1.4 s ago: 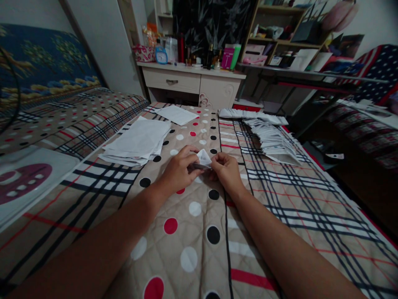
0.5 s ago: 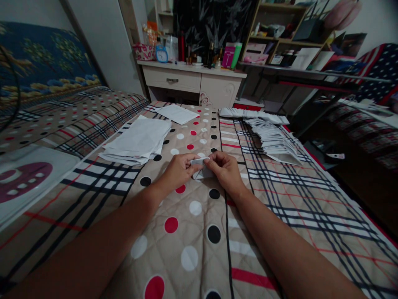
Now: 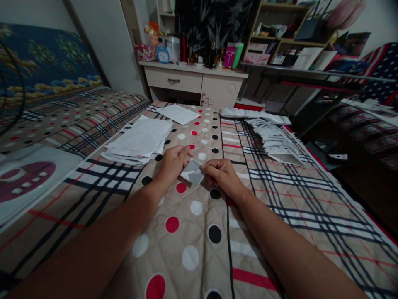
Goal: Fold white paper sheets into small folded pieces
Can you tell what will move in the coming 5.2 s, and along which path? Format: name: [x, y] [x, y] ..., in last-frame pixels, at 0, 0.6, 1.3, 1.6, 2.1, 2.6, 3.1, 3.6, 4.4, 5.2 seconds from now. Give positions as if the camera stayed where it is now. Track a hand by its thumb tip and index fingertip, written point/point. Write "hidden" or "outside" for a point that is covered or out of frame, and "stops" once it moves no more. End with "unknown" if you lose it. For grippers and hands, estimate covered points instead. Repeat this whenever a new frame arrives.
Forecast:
small folded white paper boat: [193, 173] [217, 140] [216, 148] [216, 151] [221, 153] [217, 150] [217, 154] [216, 156] stops
left hand: [190, 147]/[191, 156] [213, 147]/[209, 148] [214, 150]/[212, 155] [214, 151]/[214, 153] [202, 154]/[208, 157] [205, 155]/[200, 157] [211, 161]/[214, 149] [213, 160]/[211, 159] [210, 155]/[201, 155] [210, 162]/[207, 154]
right hand: [201, 165]/[209, 179] [217, 148]/[215, 159] [219, 151]/[217, 153] [219, 154]/[217, 153] [229, 151]/[228, 149] [229, 158]/[224, 151] [215, 160]/[214, 156] [214, 160]/[213, 160] [219, 155]/[218, 157] [213, 163]/[216, 156]

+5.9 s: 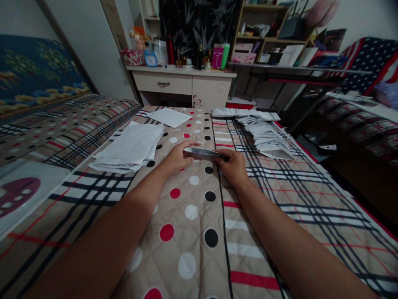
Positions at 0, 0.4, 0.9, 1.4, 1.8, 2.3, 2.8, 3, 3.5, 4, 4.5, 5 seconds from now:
small folded white paper boat: [204, 154] [201, 154] [208, 159] [262, 158] [275, 154] [279, 156] stops
white paper sheet with printed text: [131, 143] [131, 143] [131, 143] [131, 143] [131, 143] [131, 143] [131, 143] [131, 143] [140, 137] [140, 137] [141, 137] [144, 118]
left hand: [195, 160]/[201, 145] [193, 154]/[198, 148] [201, 159]/[202, 158] [201, 153]/[200, 160] [200, 155]/[200, 160] [200, 155]/[200, 158] [193, 149]/[195, 149] [163, 134]/[163, 131] [153, 150]/[142, 134] [144, 141]/[142, 137] [143, 146]/[143, 141] [143, 135]/[146, 130]
right hand: [215, 159]/[210, 153] [216, 155]/[212, 153] [218, 156]/[216, 155] [273, 159]/[274, 160] [287, 155]/[285, 155] [249, 158]/[249, 151] [201, 168]/[199, 167] stops

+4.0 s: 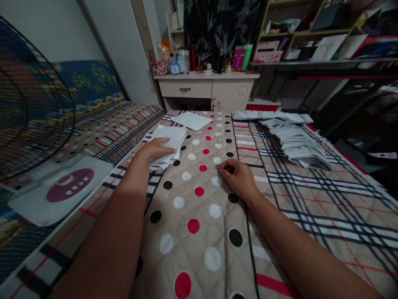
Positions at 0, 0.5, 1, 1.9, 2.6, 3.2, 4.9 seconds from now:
white paper sheet with printed text: [168, 139] [169, 139] [174, 122] [223, 146] [225, 147] [226, 147] [223, 150]
left hand: [171, 142]/[169, 139] [170, 147]/[169, 143] [171, 137]/[173, 133] [204, 153]/[205, 138] [210, 142]/[205, 149] [207, 136]/[203, 140] unknown
right hand: [222, 170]/[219, 169] [222, 170]/[219, 169] [222, 170]/[220, 168] [241, 164]/[232, 156] [241, 153]/[236, 155] [252, 147]/[245, 152] [233, 159]/[233, 160]

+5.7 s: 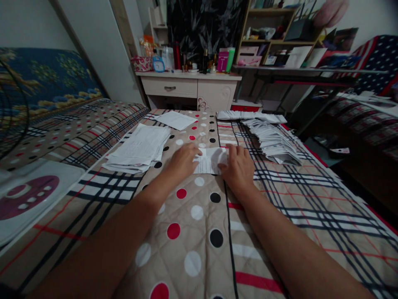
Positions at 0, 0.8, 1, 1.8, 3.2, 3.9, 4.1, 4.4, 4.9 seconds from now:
white paper sheet with printed text: [210, 160] [205, 162] [206, 162] [205, 155] [204, 156] [210, 154] stops
left hand: [198, 163]/[201, 157] [197, 159]/[198, 147] [200, 162]/[200, 151] [195, 150]/[189, 135] [193, 148]/[197, 148] [202, 164]/[207, 158] [210, 170]/[211, 166] [197, 161]/[203, 162] [198, 163]/[206, 163]
right hand: [223, 163]/[224, 147] [211, 166]/[216, 152] [214, 165]/[217, 153] [218, 156]/[225, 142] [216, 166]/[209, 165] [218, 164]/[219, 151] [222, 161]/[225, 145] [224, 158]/[224, 149] [232, 160]/[225, 145]

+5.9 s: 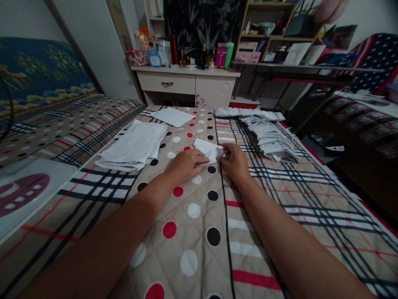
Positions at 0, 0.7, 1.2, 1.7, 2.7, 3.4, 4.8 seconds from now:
white paper sheet with printed text: [209, 150] [211, 151] [212, 150] [207, 150] [208, 164] [209, 161] [213, 148]
left hand: [208, 165]/[211, 162] [207, 166]/[208, 164] [206, 164]/[209, 162] [206, 152]/[196, 142] [199, 161]/[203, 156] [202, 165]/[197, 141] [190, 146]/[196, 146]
right hand: [221, 157]/[221, 146] [228, 158]/[225, 159] [220, 154]/[233, 142] [217, 153]/[224, 145] [214, 160]/[215, 157] [216, 162]/[224, 145] [224, 152]/[224, 152]

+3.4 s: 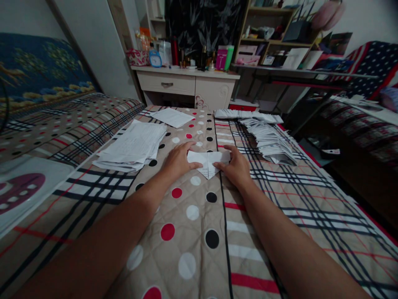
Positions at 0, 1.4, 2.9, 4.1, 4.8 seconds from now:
white paper sheet with printed text: [208, 162] [212, 150] [205, 161] [208, 143] [216, 144]
left hand: [201, 166]/[197, 142] [189, 147]/[196, 147] [193, 162]/[191, 161] [213, 151]/[209, 150] [200, 144]/[199, 151]
right hand: [215, 163]/[224, 147] [223, 154]/[224, 153] [220, 163]/[222, 160] [208, 151]/[211, 159] [230, 145]/[227, 155]

